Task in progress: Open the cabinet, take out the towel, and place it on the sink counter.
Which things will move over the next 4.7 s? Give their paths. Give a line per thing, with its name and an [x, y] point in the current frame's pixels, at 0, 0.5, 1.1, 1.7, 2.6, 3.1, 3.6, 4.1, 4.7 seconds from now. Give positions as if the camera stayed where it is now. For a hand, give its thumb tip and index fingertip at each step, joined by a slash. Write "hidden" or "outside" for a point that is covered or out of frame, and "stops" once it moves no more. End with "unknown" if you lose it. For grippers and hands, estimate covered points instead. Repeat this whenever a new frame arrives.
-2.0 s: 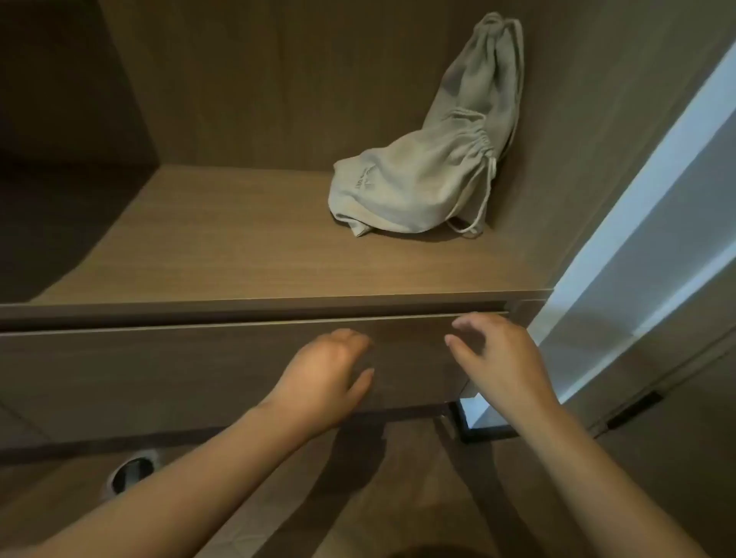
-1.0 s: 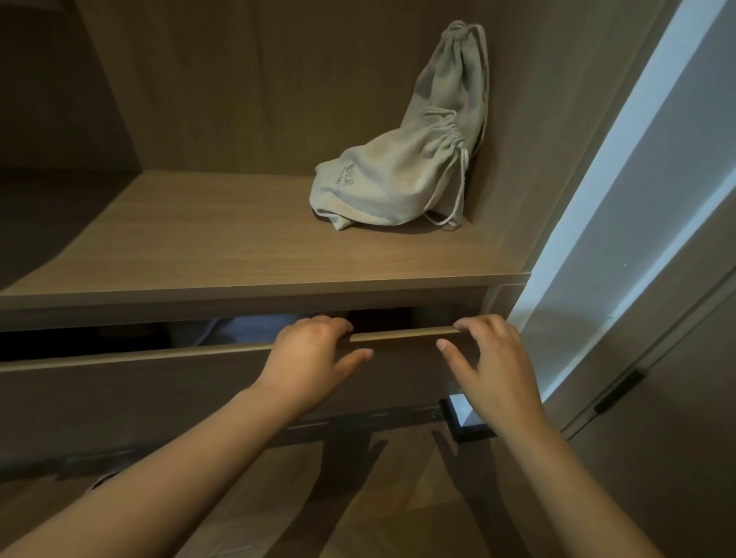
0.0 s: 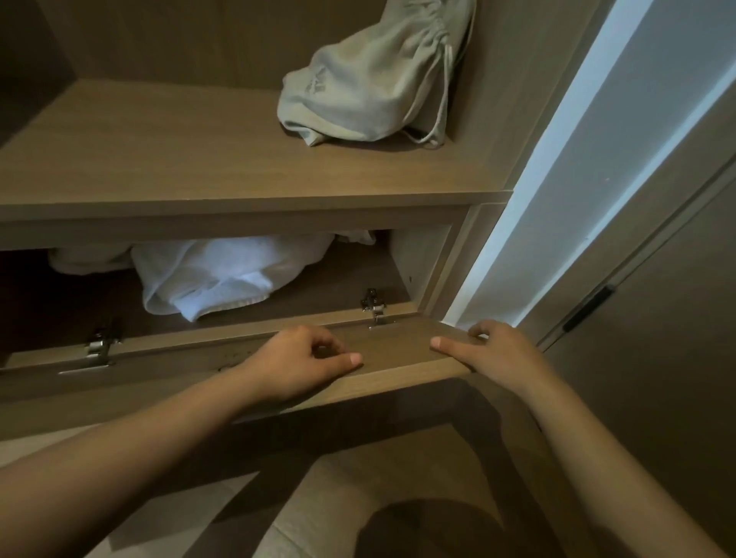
wooden drop-down cabinet door: [213, 380] [230, 417] [241, 409] [238, 411] [197, 409] stops
white towel: [224, 270] [224, 270] [224, 270] [224, 270] [224, 270] [229, 265] [234, 280] [240, 280] [256, 282]
left hand: [364, 354]/[353, 357] [356, 441]/[349, 381] [347, 449]/[342, 393] [343, 444]/[341, 392] [202, 317]/[161, 278] [188, 279]/[168, 263] [224, 323]/[222, 309] [200, 311]/[143, 269] [232, 326]/[205, 300]
right hand: [431, 336]/[462, 330] [424, 430]/[464, 381] [414, 448]/[450, 398] [387, 453]/[406, 396] [269, 373]/[274, 339] [274, 369]/[282, 336] [291, 353]/[303, 324] [277, 342]/[297, 304] [269, 310]/[292, 286]

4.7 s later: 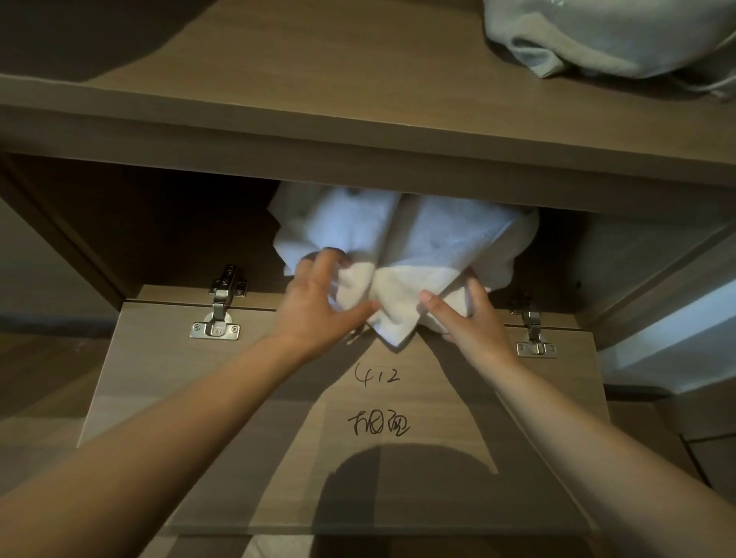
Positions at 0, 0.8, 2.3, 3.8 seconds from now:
white towel: [400, 255] [410, 264] [422, 329] [494, 401]
left hand: [376, 306]/[349, 267] [395, 279]/[356, 232] [433, 268]/[344, 244] [526, 359]/[464, 353]
right hand: [419, 294]/[443, 268] [454, 275]/[468, 266] [509, 280]/[539, 271] unknown

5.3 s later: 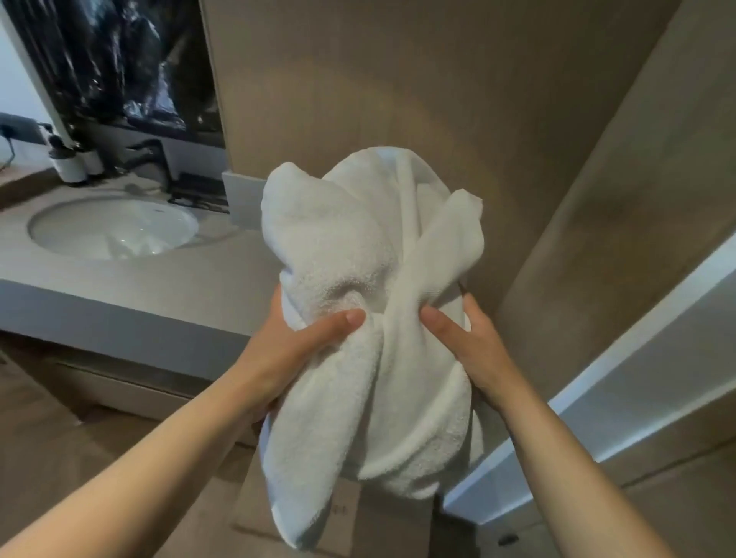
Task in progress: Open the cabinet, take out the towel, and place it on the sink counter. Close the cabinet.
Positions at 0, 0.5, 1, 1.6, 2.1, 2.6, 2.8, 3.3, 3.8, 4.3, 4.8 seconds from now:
white towel: [374, 334] [248, 310] [235, 288] [295, 297] [299, 292] [304, 292] [299, 290] [290, 265] [290, 265] hidden hidden
left hand: [360, 313]/[327, 262] outside [20, 201]/outside [196, 236]/[192, 205] [200, 231]/[209, 195] [193, 230]/[202, 196] [181, 224]/[195, 188] [174, 300]/[202, 291] [168, 518]/[220, 501] outside/[358, 550] [442, 508]/[454, 501]
right hand: [418, 312]/[425, 284] [116, 249]/[172, 230] [124, 196]/[165, 202] [241, 225]/[265, 240] [240, 216]/[246, 230] [233, 238]/[265, 247] [220, 249]/[253, 251] [201, 383]/[235, 381] outside outside outside

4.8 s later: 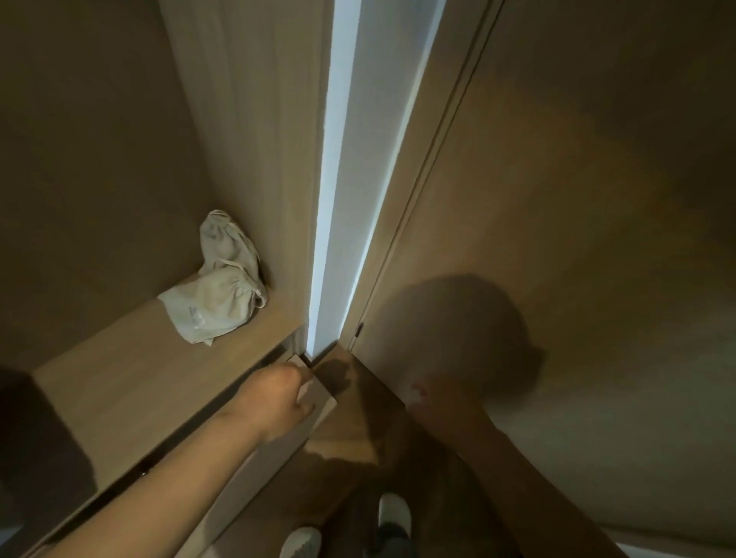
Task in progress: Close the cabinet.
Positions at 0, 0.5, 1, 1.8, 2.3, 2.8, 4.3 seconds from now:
wooden drop-down cabinet door: [259, 460] [259, 460] [259, 460] [259, 460] [239, 455] [243, 458] [238, 444]
left hand: [316, 397]/[319, 378] [313, 400]/[297, 388] [305, 421]/[294, 414] [305, 428]/[292, 413] [308, 432]/[293, 416] [316, 437]/[297, 412] [292, 398]/[285, 389]
right hand: [407, 399]/[411, 385] [358, 370]/[354, 359] [336, 393]/[332, 384] [329, 402]/[327, 385] [327, 408]/[326, 399] [329, 403]/[331, 400] [314, 373]/[309, 365]

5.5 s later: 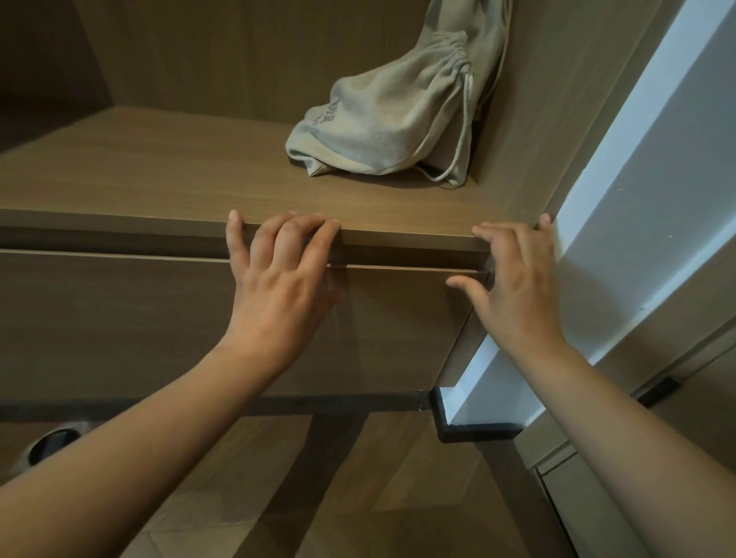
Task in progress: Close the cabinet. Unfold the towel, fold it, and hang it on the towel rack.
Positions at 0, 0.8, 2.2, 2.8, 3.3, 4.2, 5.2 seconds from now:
wooden drop-down cabinet door: [201, 328] [214, 312] [214, 312] [214, 312] [214, 312] hidden hidden
right hand: [450, 274]/[480, 229] [432, 285]/[476, 228] unknown

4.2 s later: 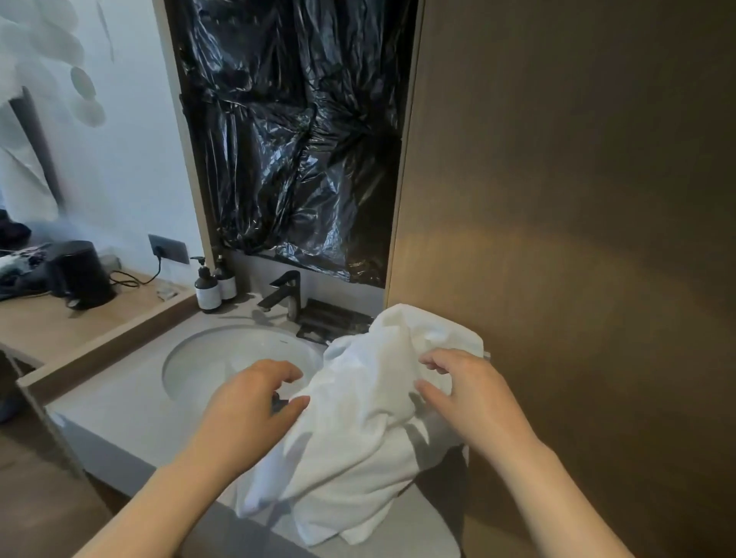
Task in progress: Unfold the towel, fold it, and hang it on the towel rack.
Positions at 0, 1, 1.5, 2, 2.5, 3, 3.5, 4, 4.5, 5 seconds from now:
white towel: [362, 420] [362, 420] [363, 414] [364, 411] [356, 401] [354, 317] [359, 407] [354, 386] [365, 304] [345, 368]
left hand: [311, 395]/[307, 374] [317, 345]/[324, 338] [330, 355]/[338, 343] [345, 350]/[331, 360] [336, 321]/[320, 333] [334, 220]/[319, 247] [355, 331]/[333, 337] [358, 291]/[331, 297] [353, 200]/[337, 221] [369, 250]/[357, 261]
right hand: [414, 378]/[414, 354] [376, 356]/[389, 343] [370, 368]/[384, 361] [390, 366]/[390, 371] [400, 362]/[395, 384] [419, 189]/[412, 216] [404, 312]/[413, 324] [386, 332]/[389, 361] [445, 173]/[431, 196] [370, 286]/[380, 305]

